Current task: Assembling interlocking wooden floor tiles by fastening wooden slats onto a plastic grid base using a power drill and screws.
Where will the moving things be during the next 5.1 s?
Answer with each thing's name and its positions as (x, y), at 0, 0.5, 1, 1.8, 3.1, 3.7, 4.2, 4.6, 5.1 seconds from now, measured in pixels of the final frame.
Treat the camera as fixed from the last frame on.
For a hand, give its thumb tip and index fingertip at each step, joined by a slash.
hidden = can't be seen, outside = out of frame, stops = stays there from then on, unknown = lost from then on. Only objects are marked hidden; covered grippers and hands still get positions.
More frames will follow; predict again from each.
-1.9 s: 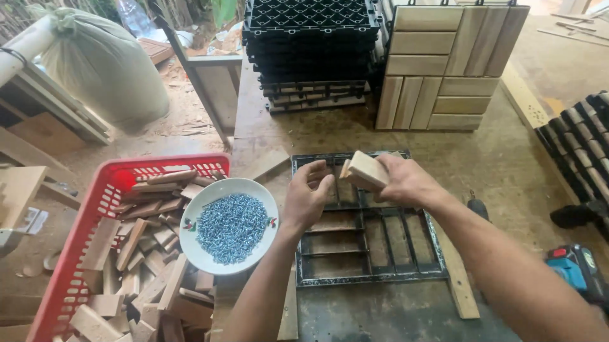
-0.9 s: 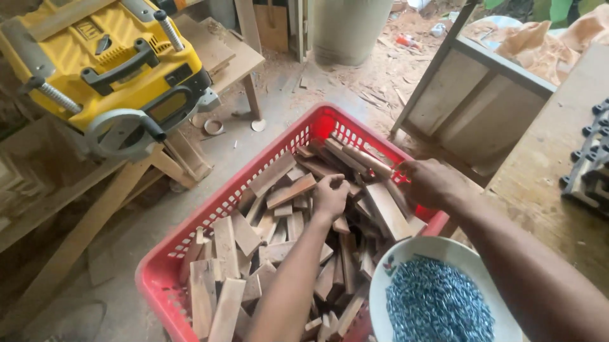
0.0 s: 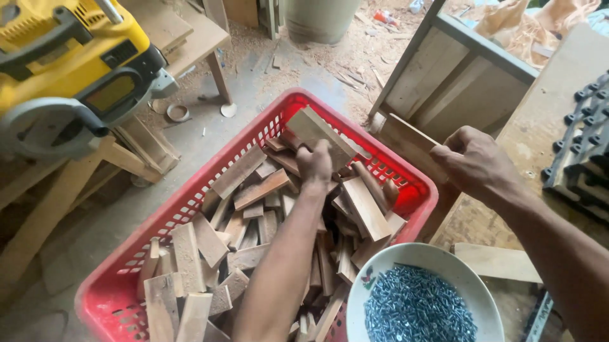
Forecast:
bunch of pale wooden slats: (319, 136) (309, 251) outside outside outside outside outside outside outside
left hand: (328, 147)/(308, 156) (281, 228)/(327, 193) outside/(298, 326) outside outside outside outside outside outside/(603, 324)
right hand: (435, 150)/(444, 159) (438, 285)/(461, 259) outside outside outside outside outside outside outside

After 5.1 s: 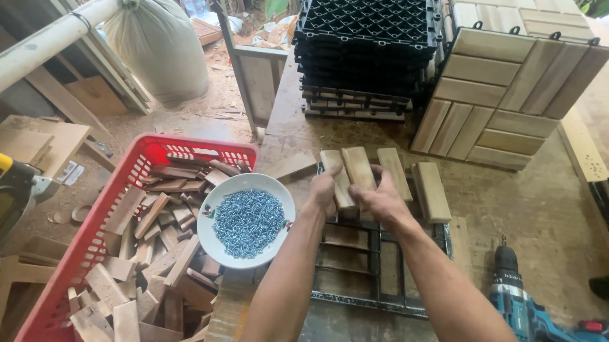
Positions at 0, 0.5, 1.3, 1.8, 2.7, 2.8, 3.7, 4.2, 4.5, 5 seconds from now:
orange-brown wooden slat: hidden hidden hidden hidden hidden hidden (174, 149) (127, 209) (159, 209) (316, 225)
grey-brown wooden slat: hidden hidden hidden hidden hidden hidden (149, 186) (110, 221) (150, 223) (301, 226)
pale wooden slat: hidden hidden hidden hidden (196, 196) (187, 186) (130, 176) (92, 216) (116, 215) (278, 226)
left hand: (344, 162)/(344, 164) (317, 161)/(306, 145) (176, 197)/(178, 185) (188, 199)/(182, 184) (181, 191)/(194, 194) (179, 181)/(192, 181) (116, 182)/(160, 175) (93, 219)/(109, 202) (140, 224)/(136, 211) (270, 217)/(281, 200)
right hand: (344, 191)/(369, 168) (337, 189)/(359, 160) (211, 159)/(214, 142) (220, 178)/(226, 172) (196, 181)/(213, 174) (203, 171)/(220, 168) (158, 163)/(174, 152) (133, 246)/(142, 210) (148, 255)/(170, 205) (299, 267)/(323, 226)

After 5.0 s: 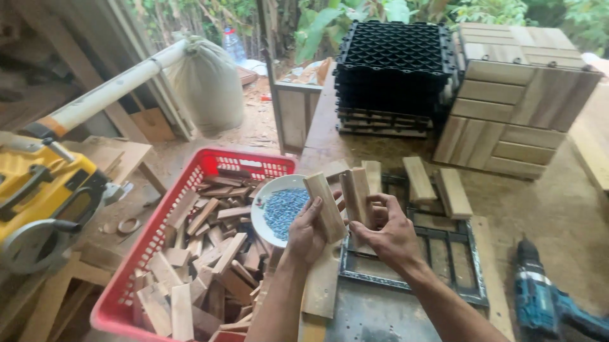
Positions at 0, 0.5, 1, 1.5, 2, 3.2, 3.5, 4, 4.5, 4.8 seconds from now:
orange-brown wooden slat: (359, 199) (419, 224) (437, 244) (421, 249) (421, 249) (428, 243) stops
grey-brown wooden slat: (348, 198) (406, 220) (366, 223) (370, 238) (381, 240) (450, 255) (441, 255) (446, 253) stops
pale wooden slat: (324, 207) (403, 217) (362, 220) (367, 235) (376, 236) (394, 245) (393, 245) (418, 235) (482, 259) (474, 258)
left hand: (319, 198)/(327, 187) (415, 221)/(413, 208) (377, 206)/(369, 209) (382, 220)/(373, 218) (387, 224)/(381, 226) (409, 235)/(396, 233) (407, 236)/(396, 233) (424, 224)/(423, 219) (465, 270)/(446, 229) (466, 277)/(443, 229)
right hand: (348, 227)/(365, 200) (408, 251)/(424, 222) (447, 257)/(449, 249) (407, 265)/(416, 254) (421, 278)/(418, 266) (442, 272)/(452, 263) (437, 277)/(439, 273) (447, 265)/(443, 254) (474, 279)/(482, 278) (465, 282)/(478, 268)

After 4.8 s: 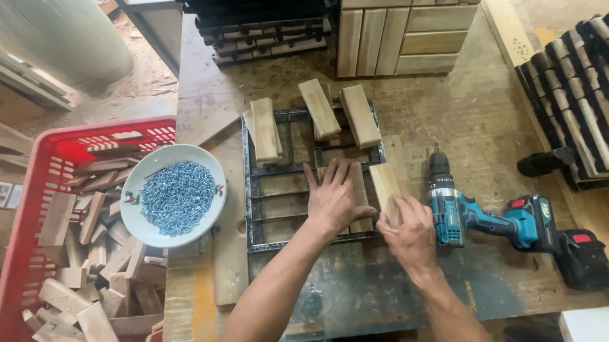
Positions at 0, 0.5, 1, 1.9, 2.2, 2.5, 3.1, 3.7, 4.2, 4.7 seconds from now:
stack of wooden slats: (320, 109) (320, 109) (320, 109) (335, 116) (318, 215) (284, 220) (251, 273) (248, 284) (247, 286) (251, 283)
stack of wooden slats: (360, 116) (360, 116) (357, 110) (342, 261) (329, 286) (323, 284) (319, 281) stops
tan-brown wooden slat: hidden hidden hidden hidden hidden hidden (313, 247) (242, 246) (253, 240) (241, 237)
left hand: (378, 216)/(354, 167) (367, 224)/(355, 172) (344, 177)/(344, 168) (337, 148)/(320, 110) (307, 251)/(313, 194) (268, 245)/(283, 198) (235, 298)/(252, 251) (240, 308)/(246, 264) stops
right hand: (381, 218)/(393, 199) (377, 229)/(377, 206) (353, 137)/(374, 122) (378, 281)/(367, 263) (355, 303)/(349, 282) (352, 300)/(338, 278) (353, 243)/(344, 235) (282, 249)/(273, 233) (289, 245)/(277, 231) (268, 300)/(255, 267)

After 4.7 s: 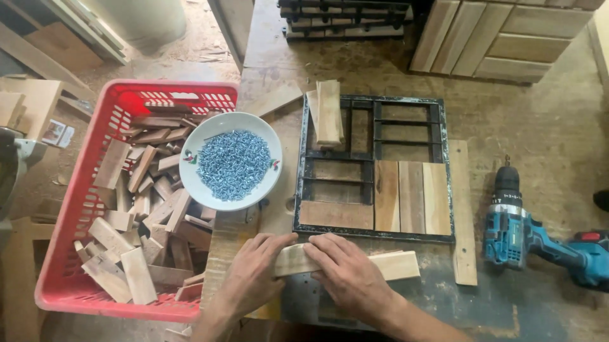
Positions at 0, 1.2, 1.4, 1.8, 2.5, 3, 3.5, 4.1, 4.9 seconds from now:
stack of wooden slats: (297, 259) (282, 243) (295, 241) (300, 225) (299, 222) (299, 230) hidden hidden hidden
reddish-brown wooden slat: hidden hidden hidden (337, 204) (334, 168) (336, 173) (340, 164) stops
dark brown wooden slat: hidden hidden hidden hidden hidden hidden (401, 208) (429, 158) (420, 152)
left hand: (278, 277)/(293, 237) (271, 268)/(274, 231) (286, 258)/(289, 226) (290, 239)/(294, 205) (291, 242)/(292, 210) (291, 245)/(292, 213) (375, 225)/(383, 203) (403, 228)/(368, 172) (391, 184)/(392, 149)
right hand: (312, 279)/(304, 245) (349, 224)/(345, 210) (314, 259)/(298, 225) (367, 191)/(361, 186) (342, 191)/(332, 171) (346, 200)/(336, 174) (406, 223)/(395, 199) (457, 182)/(434, 160) (397, 178)/(400, 149)

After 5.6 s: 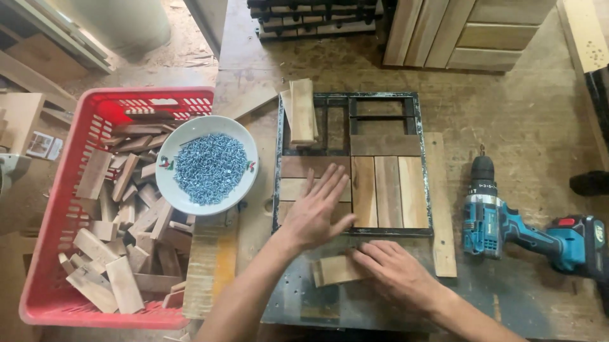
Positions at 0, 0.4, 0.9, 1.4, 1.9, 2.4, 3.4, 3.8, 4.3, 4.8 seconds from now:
brown wooden slat: hidden (381, 248) (409, 141) (378, 121) (372, 116) (383, 124) (379, 120) stops
light tan wooden slat: hidden (363, 269) (363, 269) (363, 269) (363, 269) (363, 269) (363, 269) (373, 259) (395, 95) (372, 106)
left hand: (356, 217)/(352, 175) (362, 233)/(368, 199) (328, 237)/(274, 198) (341, 200)/(284, 164) (343, 200)/(285, 162) (376, 165)/(359, 134) (378, 162)/(363, 132) (400, 168)/(387, 132) (414, 185)/(383, 137) (411, 181)/(385, 133)
right hand: (371, 276)/(353, 253) (412, 267)/(395, 245) (417, 167)/(414, 141) (384, 134)/(372, 126) (364, 145)/(362, 121) (398, 134)/(392, 115) (370, 232)/(370, 215) (396, 260)/(380, 246) (393, 110)/(402, 91) (374, 118)/(364, 104)

